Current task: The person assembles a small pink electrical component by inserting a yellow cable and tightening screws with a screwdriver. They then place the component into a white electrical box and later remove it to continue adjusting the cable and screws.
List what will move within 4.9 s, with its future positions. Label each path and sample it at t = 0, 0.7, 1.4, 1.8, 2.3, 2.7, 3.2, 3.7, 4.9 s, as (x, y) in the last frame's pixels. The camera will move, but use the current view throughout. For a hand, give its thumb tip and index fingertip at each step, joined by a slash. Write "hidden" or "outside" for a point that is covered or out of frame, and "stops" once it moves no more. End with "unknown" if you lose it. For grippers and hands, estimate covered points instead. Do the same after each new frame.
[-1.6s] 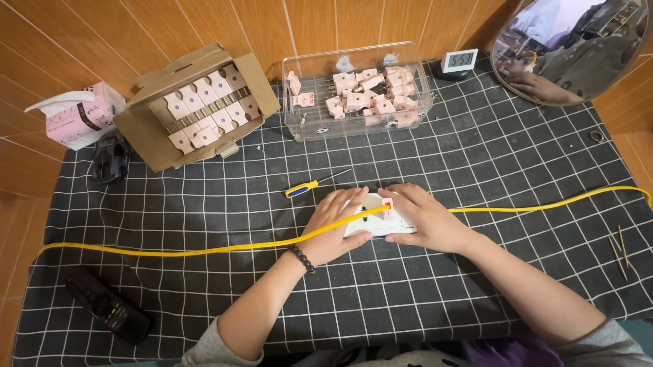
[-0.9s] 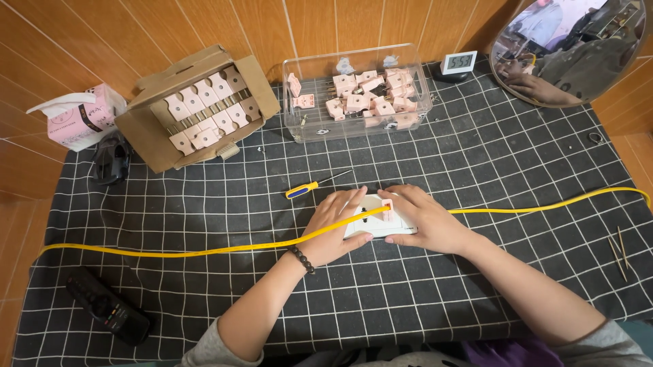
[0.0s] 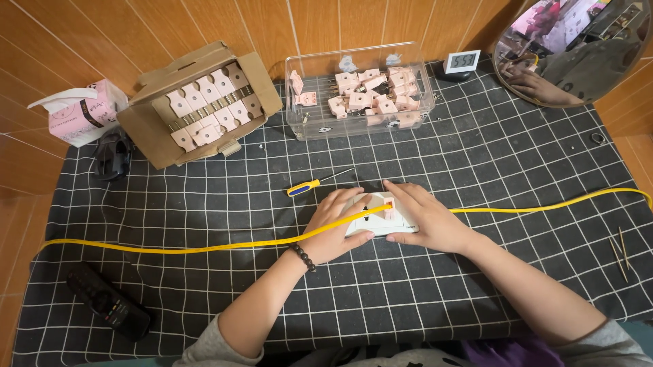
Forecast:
white socket box: (380, 216) (380, 216) (381, 215) (381, 215) (380, 215) (381, 215) (380, 215) (381, 215) (538, 166)
yellow socket cord: (557, 206) (557, 206) (557, 206) (557, 206) (557, 206) (557, 206) (557, 206) (557, 206) (652, 214)
left hand: (369, 234)/(373, 193) (370, 233)/(373, 192) (369, 234)/(373, 193) (369, 234)/(373, 195) (369, 234)/(374, 195) (370, 233)/(374, 194) (369, 233)/(374, 194) (371, 234)/(375, 194) (365, 213)/(369, 196)
right hand: (389, 239)/(385, 186) (390, 239)/(384, 187) (390, 239)/(386, 186) (390, 239)/(387, 185) (389, 240)/(388, 183) (391, 239)/(386, 185) (390, 239)/(385, 184) (390, 239)/(385, 185) (522, 178)/(561, 166)

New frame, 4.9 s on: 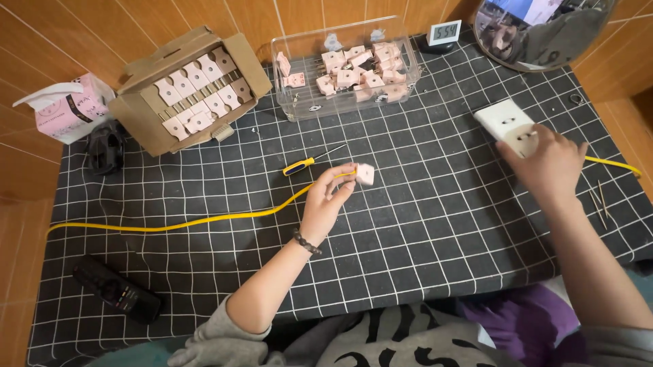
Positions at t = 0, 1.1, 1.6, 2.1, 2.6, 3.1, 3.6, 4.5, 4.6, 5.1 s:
yellow and blue screwdriver: (307, 162) (307, 162) (301, 157) (326, 171) (332, 169) (328, 171) (325, 176) (325, 179) stops
yellow cable: (207, 219) (215, 204) (216, 214) (216, 216) (214, 210) (218, 205) (215, 205) stops
pink plug housing: (364, 174) (397, 143) (382, 158) (379, 159) (377, 163) (381, 159) (378, 160) stops
yellow socket cord: (615, 163) (581, 157) stops
left hand: (352, 185)/(355, 169) (318, 170)/(324, 151) (289, 159)/(295, 144) (321, 175)/(327, 168) (317, 180)/(332, 166) (321, 176)/(327, 156) (314, 170)/(324, 167) (318, 171)/(326, 171) (316, 171)/(326, 180) (326, 177)/(329, 176)
right hand: (499, 143)/(534, 129) (401, 139)/(388, 142) (391, 150)/(371, 145) (387, 151)/(367, 146) (378, 164)/(375, 152) (380, 159)/(378, 149) (372, 165)/(374, 152) stops

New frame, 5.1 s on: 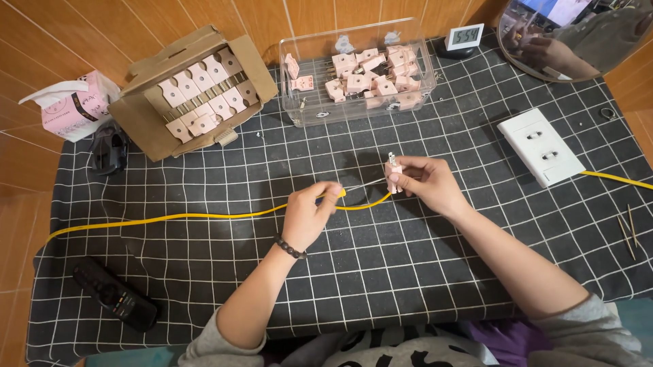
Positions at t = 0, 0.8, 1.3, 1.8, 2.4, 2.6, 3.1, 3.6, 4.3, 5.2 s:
yellow and blue screwdriver: (341, 193) (340, 193) (338, 195) (349, 207) (352, 217) (352, 217) (352, 218) (353, 220) (353, 205) (339, 192)
pink plug housing: (393, 175) (393, 178) (393, 180) (401, 177) (437, 150) (427, 157) (423, 163) hidden hidden (430, 157)
left hand: (339, 189)/(342, 188) (333, 183)/(341, 186) (332, 184)/(338, 190) (353, 214)/(351, 203) (349, 216)/(354, 208) (349, 216)/(354, 208) (349, 217)/(354, 210) (350, 218)/(355, 212) (357, 214)/(357, 192) (339, 194)/(341, 188)
right hand: (391, 179)/(390, 163) (383, 182)/(383, 166) (381, 186)/(381, 172) (392, 166)/(392, 161) (413, 142)/(420, 140) (420, 160)/(427, 152) (410, 163)/(414, 153) (404, 163)/(395, 165) (403, 165)/(396, 162) (400, 171)/(394, 167)

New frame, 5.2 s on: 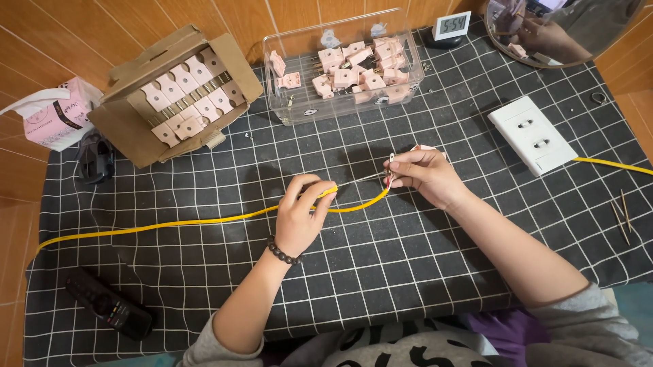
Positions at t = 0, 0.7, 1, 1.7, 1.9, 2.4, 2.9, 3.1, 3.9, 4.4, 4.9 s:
yellow and blue screwdriver: (332, 189) (334, 191) (335, 187) (335, 192) (334, 187) (336, 203) (303, 172) (342, 203) (352, 212) (349, 209) (347, 205)
yellow cable: (220, 220) (220, 220) (222, 219) (220, 219) (219, 220) (219, 219) (205, 204) stops
pink plug housing: (421, 149) (421, 149) (421, 149) (421, 149) (421, 149) (421, 149) (421, 149) (421, 149) (418, 152) (406, 152) (396, 161)
pink plug cover half: hidden hidden hidden hidden hidden hidden hidden (436, 155) (423, 157) (414, 159) (407, 165)
metal plug prong: (391, 164) (389, 165) (392, 161) (389, 162) (388, 163) (390, 166) (414, 141) (383, 169) (367, 208) (365, 205) (363, 201)
left hand: (332, 191)/(333, 185) (326, 187)/(336, 181) (332, 193)/(335, 168) (326, 186)/(338, 189) (333, 191)/(337, 175) (346, 209)/(342, 194) (313, 169)/(314, 161) (346, 197)/(355, 182) (351, 209)/(359, 203) (352, 207)/(357, 202) (351, 206)/(356, 198)
right hand: (392, 164)/(387, 161) (386, 169)/(384, 168) (388, 166)/(386, 162) (388, 167)/(385, 162) (389, 167)/(385, 161) (392, 162)/(388, 156) (416, 143)/(416, 139) (386, 173)/(384, 168) (414, 170)/(422, 143) (398, 169)/(409, 146) (396, 175)/(390, 162)

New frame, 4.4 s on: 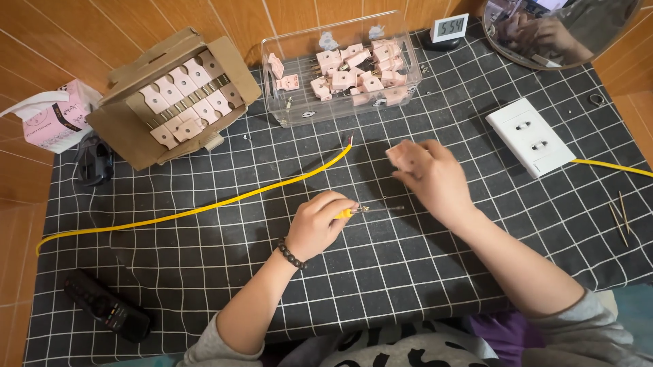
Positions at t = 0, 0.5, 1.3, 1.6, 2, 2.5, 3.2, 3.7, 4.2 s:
yellow and blue screwdriver: (346, 213) (344, 208) (339, 209) (338, 211) (341, 215) (343, 215) (343, 216) (342, 211) (325, 184)
pink plug housing: (403, 156) (393, 165) (379, 177) (368, 200) (366, 209) (364, 213) (366, 218) (365, 213) (392, 166)
left hand: (349, 211)/(354, 206) (348, 210)/(353, 201) (346, 209)/(351, 199) (346, 210)/(350, 201) (348, 212)/(352, 206) (348, 213)/(352, 207) (346, 214)/(353, 207) (347, 213)/(351, 204) (330, 192)/(321, 176)
right hand: (395, 173)/(406, 150) (393, 179)/(387, 165) (377, 177)/(366, 170) (362, 208)/(354, 212) (358, 219)/(358, 224) (360, 215)/(355, 223) (360, 218)/(358, 230) (359, 212)/(357, 225) (389, 165)/(389, 181)

